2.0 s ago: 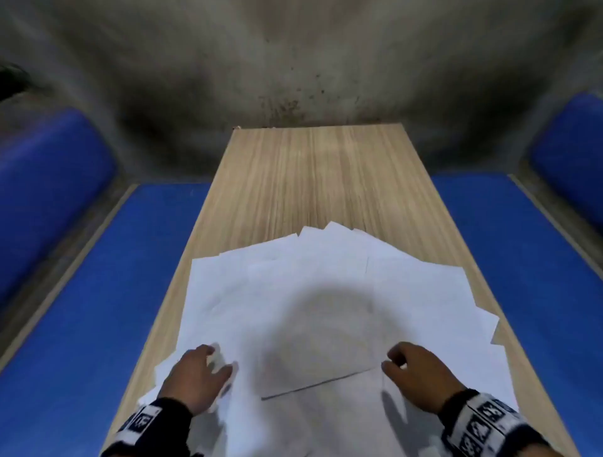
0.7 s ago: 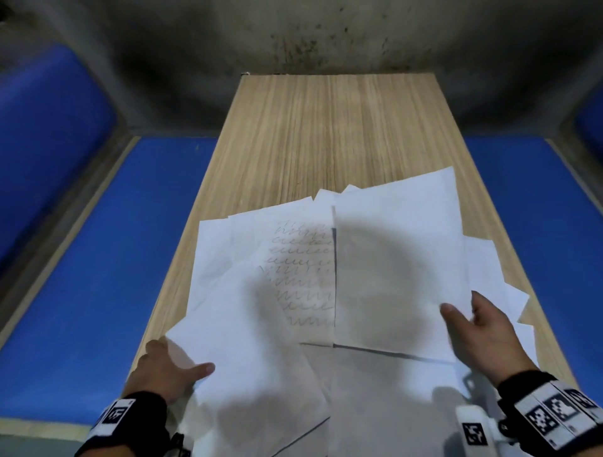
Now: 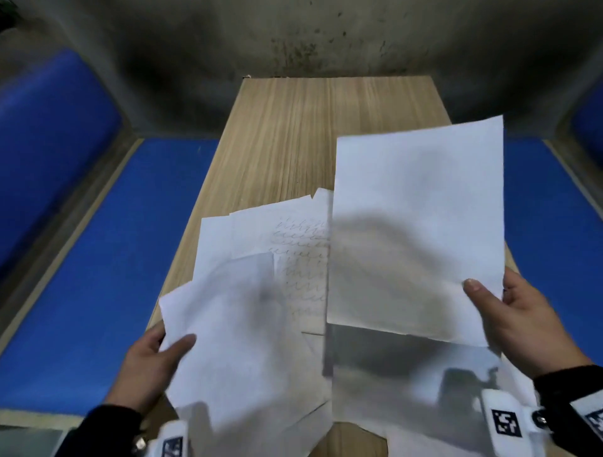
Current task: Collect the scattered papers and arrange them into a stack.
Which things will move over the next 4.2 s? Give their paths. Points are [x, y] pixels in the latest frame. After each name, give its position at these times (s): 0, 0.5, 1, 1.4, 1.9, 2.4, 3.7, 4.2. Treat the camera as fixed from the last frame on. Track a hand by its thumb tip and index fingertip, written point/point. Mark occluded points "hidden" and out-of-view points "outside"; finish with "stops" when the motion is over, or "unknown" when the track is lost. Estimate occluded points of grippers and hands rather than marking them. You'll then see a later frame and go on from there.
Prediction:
stack of white papers: [240, 353] [241, 326] [296, 387] [300, 386] [297, 394] [299, 368] [299, 361] [293, 360]
pair of blank white sheets: [415, 287] [354, 259] [314, 307] [322, 305] [314, 312] [309, 364] hidden hidden
few blank white sheets: [448, 301] [448, 301] [448, 301] [448, 301] [448, 301] [448, 301] [423, 341] [413, 339]
left hand: [194, 337]/[197, 323] [257, 362]/[253, 370] [273, 352]/[271, 353] [271, 358]/[262, 359] [262, 355]/[258, 358] [263, 352]/[260, 352] [258, 358]/[251, 363] [258, 357]/[252, 362]
right hand: [469, 279]/[461, 273] [409, 241]/[392, 237] [363, 286]/[359, 301] [339, 347]/[348, 319] [355, 361]/[347, 354] [339, 418]/[339, 391] [452, 301]/[460, 311] [432, 316]/[448, 315]

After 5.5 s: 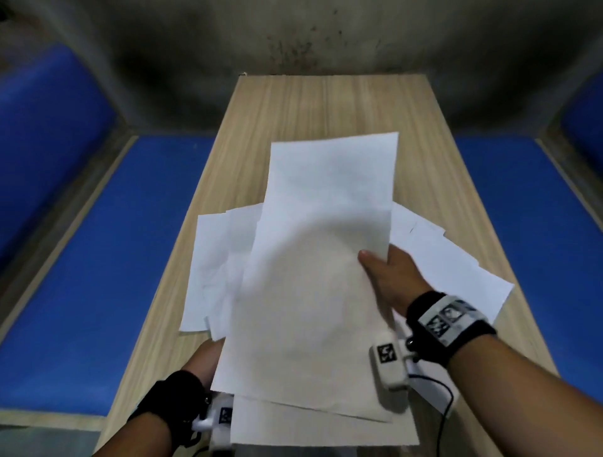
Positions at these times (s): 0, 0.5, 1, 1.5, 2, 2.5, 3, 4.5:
stack of white papers: [226, 306] [296, 370] [293, 373] [292, 372] [272, 370] [275, 373] [273, 374] [288, 363]
few blank white sheets: [320, 287] [308, 320] [300, 354] hidden hidden hidden hidden hidden
white sheet with looped handwriting: [343, 231] [343, 231] [343, 231] [334, 252] [372, 302] [376, 303] [410, 295] [278, 353]
left hand: [236, 334]/[245, 341] [265, 349]/[258, 354] [260, 350]/[258, 353] [250, 350]/[249, 349] [232, 357]/[238, 354] [238, 358]/[238, 355] [239, 356]/[239, 355] [256, 351]/[253, 344]
right hand: [366, 251]/[360, 246] [365, 245]/[364, 249] [334, 291]/[342, 303] [369, 278]/[377, 276] [400, 327]/[418, 327] [408, 302]/[410, 311] [451, 311]/[452, 314] [364, 281]/[374, 287]

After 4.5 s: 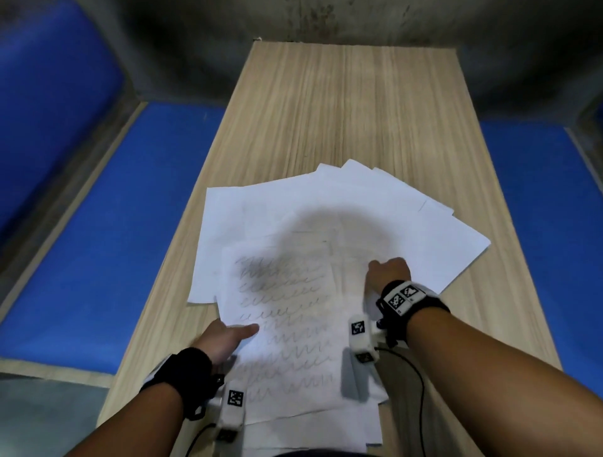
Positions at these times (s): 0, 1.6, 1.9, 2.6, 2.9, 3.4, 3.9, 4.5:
stack of white papers: [290, 339] [294, 335] [293, 330] [254, 312] [259, 310] [271, 306] [268, 317] [294, 336]
white sheet with looped handwriting: [285, 330] [287, 329] [286, 328] [236, 312] [247, 306] [268, 301] [263, 313] hidden
creased white sheet: hidden hidden hidden [345, 287] [343, 258] [354, 259] [369, 213] [303, 332]
left hand: [260, 325]/[256, 318] [260, 329]/[260, 328] [259, 334]/[260, 324] [225, 324]/[225, 307] [223, 313]/[225, 324] [230, 320]/[232, 331] [235, 316]/[239, 332] [237, 324]/[240, 347]
right hand: [372, 264]/[382, 271] [328, 231]/[342, 240] [325, 230]/[340, 230] [376, 268]/[386, 262] [336, 275]/[349, 273] [347, 303]/[348, 307] [407, 245]/[411, 247] [349, 318]/[363, 315]

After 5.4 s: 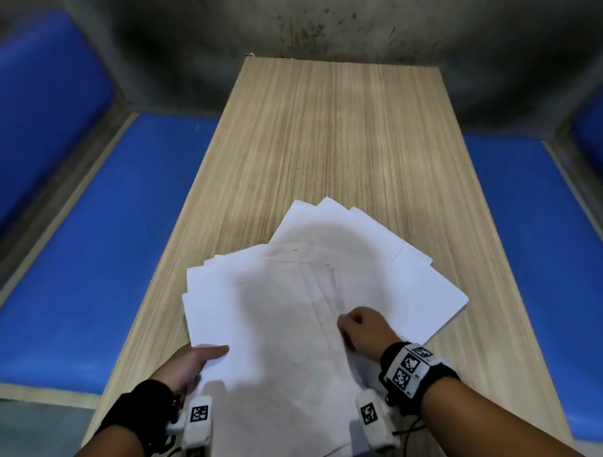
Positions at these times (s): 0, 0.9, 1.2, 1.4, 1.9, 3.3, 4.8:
stack of white papers: [273, 353] [266, 351] [270, 351] [272, 351] [270, 349] [284, 344] [285, 335]
fanned bunch of white sheets: [386, 273] [384, 290] [366, 278] [360, 277] [477, 174] hidden hidden
white sheet with zigzag scribbles: hidden hidden hidden hidden [340, 226] [340, 226] [354, 232]
left hand: [231, 348]/[234, 350] [224, 350]/[230, 354] [227, 353]/[230, 355] [228, 349]/[231, 350] [229, 349]/[234, 346] [233, 353]/[239, 355] [244, 333]/[240, 323]
right hand: [341, 316]/[350, 330] [419, 308]/[424, 320] [381, 301]/[386, 302] [395, 290]/[393, 283] [518, 176]/[515, 198] [354, 271]/[358, 276] [376, 277]/[396, 274]

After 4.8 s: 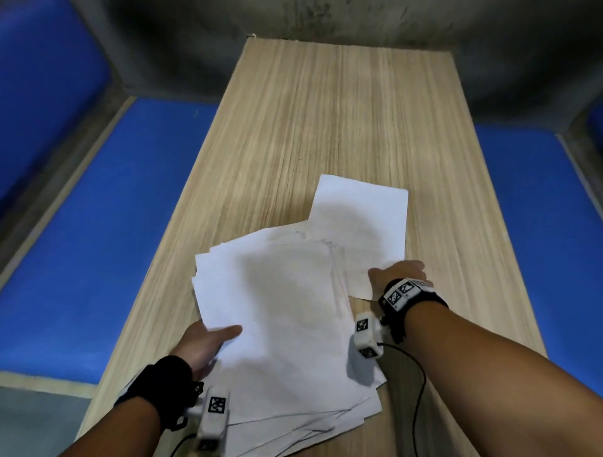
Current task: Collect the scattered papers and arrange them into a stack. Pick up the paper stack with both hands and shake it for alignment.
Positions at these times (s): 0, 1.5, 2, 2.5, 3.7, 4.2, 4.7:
stack of white papers: [283, 335] [297, 321] [309, 348] [357, 99] [328, 259] [323, 216] [294, 243]
white sheet with zigzag scribbles: [358, 231] [299, 324] [314, 351] hidden hidden hidden hidden
left hand: [241, 332]/[237, 321] [251, 308]/[261, 313] [270, 390]/[274, 383] [245, 199]/[240, 199] [266, 252]/[268, 245] [258, 244]/[262, 224] [253, 252]/[258, 246]
right hand: [378, 277]/[400, 274] [340, 290]/[352, 294] [364, 355]/[362, 357] [418, 211]/[415, 219] [377, 252]/[376, 259] [392, 238]/[389, 235] [363, 271]/[376, 265]

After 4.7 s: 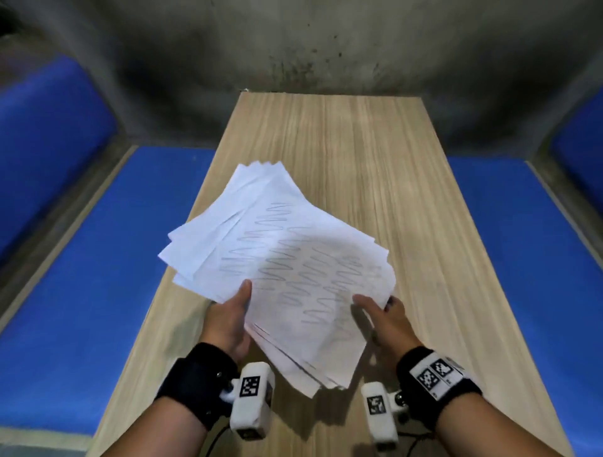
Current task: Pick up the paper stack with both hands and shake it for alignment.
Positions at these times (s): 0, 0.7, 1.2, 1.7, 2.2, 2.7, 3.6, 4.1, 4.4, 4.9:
stack of white papers: [287, 273] [313, 343] [314, 349] [321, 327] [325, 217] [316, 253] [320, 251] [314, 280] [305, 287] [303, 254]
left hand: [250, 283]/[254, 278] [257, 333]/[256, 335] [255, 383]/[257, 368] [264, 344]/[261, 348] [248, 252]/[246, 256] [256, 279]/[251, 275] [237, 269]/[239, 265] [237, 280]/[239, 282] [223, 280]/[219, 280] [246, 256]/[193, 212]
right hand: [353, 296]/[365, 290] [382, 340]/[369, 332] [388, 342]/[376, 331] [391, 317]/[380, 310] [417, 253]/[415, 254] [382, 281]/[376, 283] [409, 267]/[408, 273] [391, 275]/[387, 283] [396, 287]/[392, 273] [373, 236]/[374, 237]

